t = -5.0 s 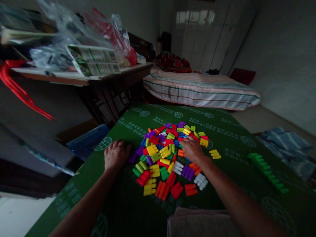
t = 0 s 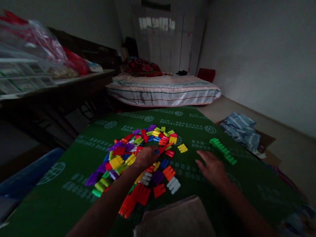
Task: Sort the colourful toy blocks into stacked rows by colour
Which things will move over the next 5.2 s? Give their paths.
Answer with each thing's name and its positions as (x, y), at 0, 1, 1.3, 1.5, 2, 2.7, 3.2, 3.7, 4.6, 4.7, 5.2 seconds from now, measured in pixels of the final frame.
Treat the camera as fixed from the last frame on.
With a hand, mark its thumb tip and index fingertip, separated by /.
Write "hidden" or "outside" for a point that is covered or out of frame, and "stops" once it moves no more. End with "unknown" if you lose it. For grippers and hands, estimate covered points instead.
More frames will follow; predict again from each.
green toy block: hidden hidden hidden (141, 169) (142, 175) (146, 188) (160, 190) (174, 194) (175, 204) (175, 206) (177, 206)
left hand: (158, 154)/(157, 153) (126, 179)/(131, 173) (127, 188)/(134, 177) (121, 196)/(128, 183) (93, 206)/(96, 200) (138, 199)/(143, 191) (161, 195)/(159, 196) (170, 202)/(169, 201) (134, 166)/(139, 158) (133, 168)/(137, 160) (138, 190)/(134, 175)
right hand: (199, 160)/(196, 153) (160, 167)/(156, 167) (145, 171)/(140, 175) (147, 164)/(143, 165) (141, 174)/(142, 170) (147, 181)/(145, 191) (166, 204)/(160, 196) (180, 205)/(173, 196) (179, 215)/(175, 204) (179, 216)/(175, 205) (179, 222)/(177, 206)

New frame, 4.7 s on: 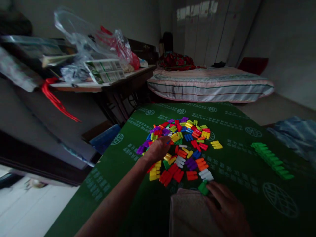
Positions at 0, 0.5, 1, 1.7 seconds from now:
green toy block: (143, 158) (143, 158) (142, 162) (142, 167)
left hand: (169, 146)/(172, 142) (173, 164)/(169, 152) (158, 167)/(157, 158) (142, 158)/(144, 153)

